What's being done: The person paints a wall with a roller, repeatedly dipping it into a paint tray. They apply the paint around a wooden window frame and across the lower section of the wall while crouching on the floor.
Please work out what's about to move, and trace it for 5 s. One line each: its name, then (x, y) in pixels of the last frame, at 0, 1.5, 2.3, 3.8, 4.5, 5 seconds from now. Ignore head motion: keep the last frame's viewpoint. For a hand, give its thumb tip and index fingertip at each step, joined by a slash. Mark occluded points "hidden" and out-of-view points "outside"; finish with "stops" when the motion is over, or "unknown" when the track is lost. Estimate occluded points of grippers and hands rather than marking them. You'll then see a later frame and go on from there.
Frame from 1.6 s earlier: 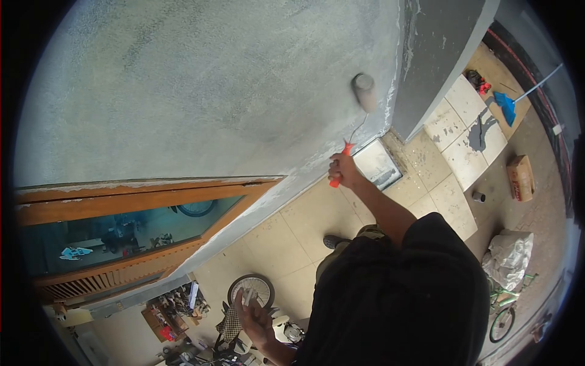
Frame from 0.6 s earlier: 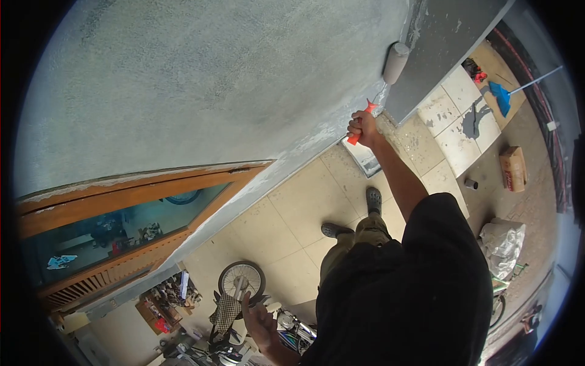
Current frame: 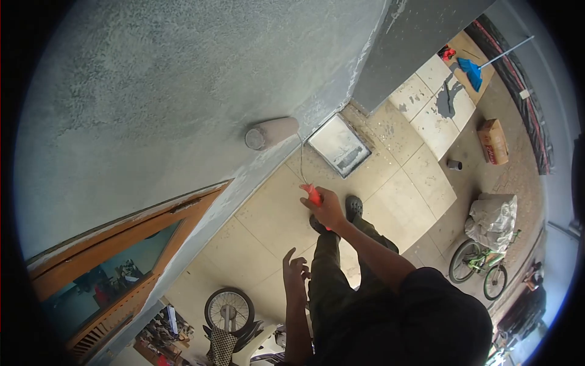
paint roller with orange handle: (297, 156) (347, 108) (316, 148) (306, 157) (354, 116) (299, 173)
left hand: (301, 262)/(294, 250) (249, 224)/(247, 224) (202, 204)/(202, 205) stops
right hand: (305, 199)/(313, 199) (347, 127)/(349, 117) (325, 166)/(325, 161) (308, 181)/(308, 173) (348, 130)/(348, 129) (315, 188)/(313, 183)

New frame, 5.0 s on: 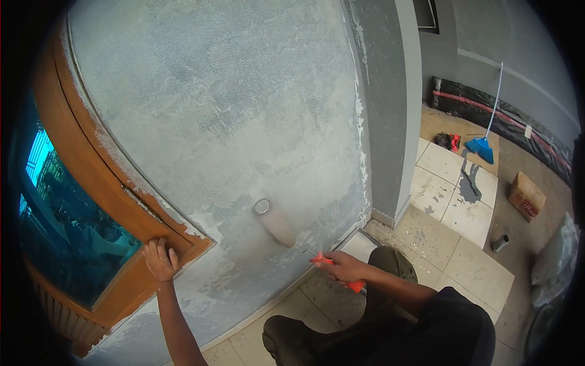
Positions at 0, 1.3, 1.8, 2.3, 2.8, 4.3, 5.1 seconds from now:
paint roller with orange handle: (296, 245) (364, 181) (376, 266) (384, 278) (366, 263) (353, 187) (337, 212)
left hand: (170, 249)/(163, 239) (168, 248)/(161, 237) (159, 246)/(154, 235) (158, 246)/(151, 234) (156, 247)/(150, 234) (170, 248)/(162, 237) (170, 247)/(163, 237)
right hand: (318, 265)/(318, 266) (368, 195)/(371, 197) (388, 281)/(394, 277) (398, 288)/(401, 281) (380, 275)/(381, 270) (357, 202)/(354, 202) (338, 228)/(333, 234)

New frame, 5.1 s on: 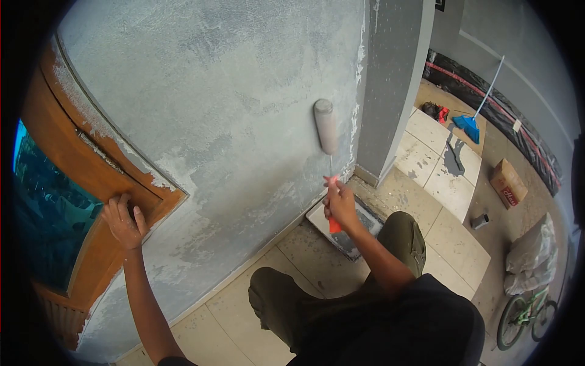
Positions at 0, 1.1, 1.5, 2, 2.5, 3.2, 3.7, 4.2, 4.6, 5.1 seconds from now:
paint roller with orange handle: (330, 161) (344, 139) (321, 141) (329, 70) (331, 124) (311, 161) (307, 172) (356, 118) (275, 185) (365, 104)
right hand: (331, 180)/(324, 186) (343, 164)/(340, 166) (334, 188)/(337, 175) (325, 122)/(327, 113) (326, 134)/(324, 147) (307, 180)/(308, 192) (301, 199)/(300, 206) (349, 127)/(349, 140) (275, 206)/(278, 217) (355, 113)/(357, 127)

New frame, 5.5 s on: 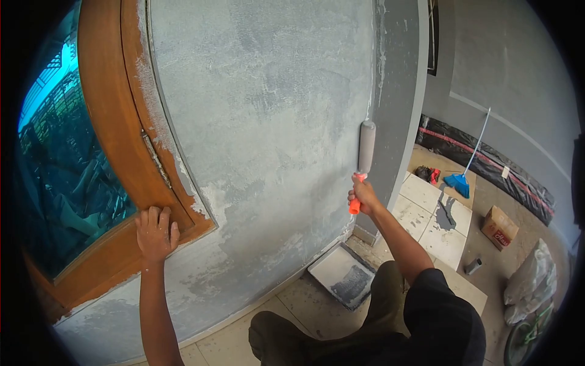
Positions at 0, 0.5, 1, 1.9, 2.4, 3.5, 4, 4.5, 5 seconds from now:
paint roller with orange handle: (363, 167) (366, 155) (363, 162) (364, 167) (362, 162) (359, 149) (356, 144) (303, 198) (358, 145)
right hand: (353, 175)/(352, 181) (357, 166)/(355, 169) (355, 174)/(355, 176) (353, 180)/(352, 180) (351, 176)/(349, 169) (347, 168)/(348, 159) (343, 166)/(346, 155) (332, 228)/(334, 224) (357, 162)/(361, 161)

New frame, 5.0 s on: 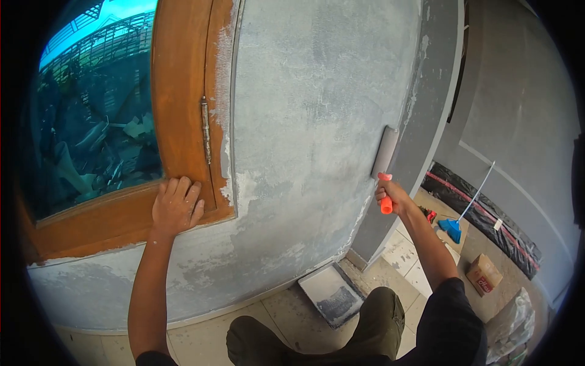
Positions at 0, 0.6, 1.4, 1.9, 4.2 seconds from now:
paint roller with orange handle: (382, 170) (287, 230) (323, 211) (274, 229) (282, 254)
right hand: (378, 185)/(381, 185) (314, 267)/(315, 262) (337, 242)/(339, 237) (317, 265)/(314, 259) (290, 281)/(291, 286)

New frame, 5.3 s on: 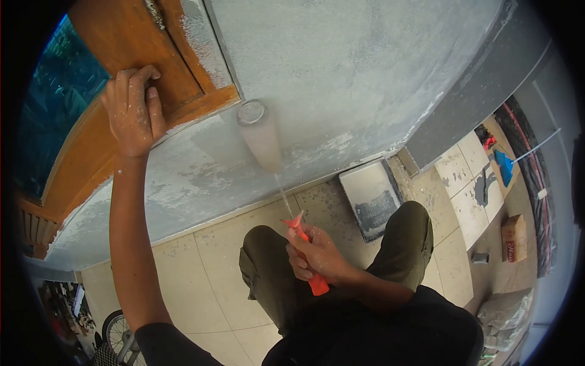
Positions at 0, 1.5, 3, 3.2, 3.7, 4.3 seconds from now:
paint roller with orange handle: (280, 186) (417, 147) (380, 164) (411, 149) (375, 168) (362, 173)
left hand: (149, 88)/(154, 69) (152, 82)/(143, 68) (148, 86)/(135, 69) (145, 86)/(131, 68) (145, 87)/(129, 73) (151, 85)/(136, 71)
right hand: (292, 226)/(292, 241) (410, 156)/(400, 167) (370, 185)/(370, 190) (397, 160)/(398, 166) (367, 191)/(370, 199) (355, 198)/(357, 207)

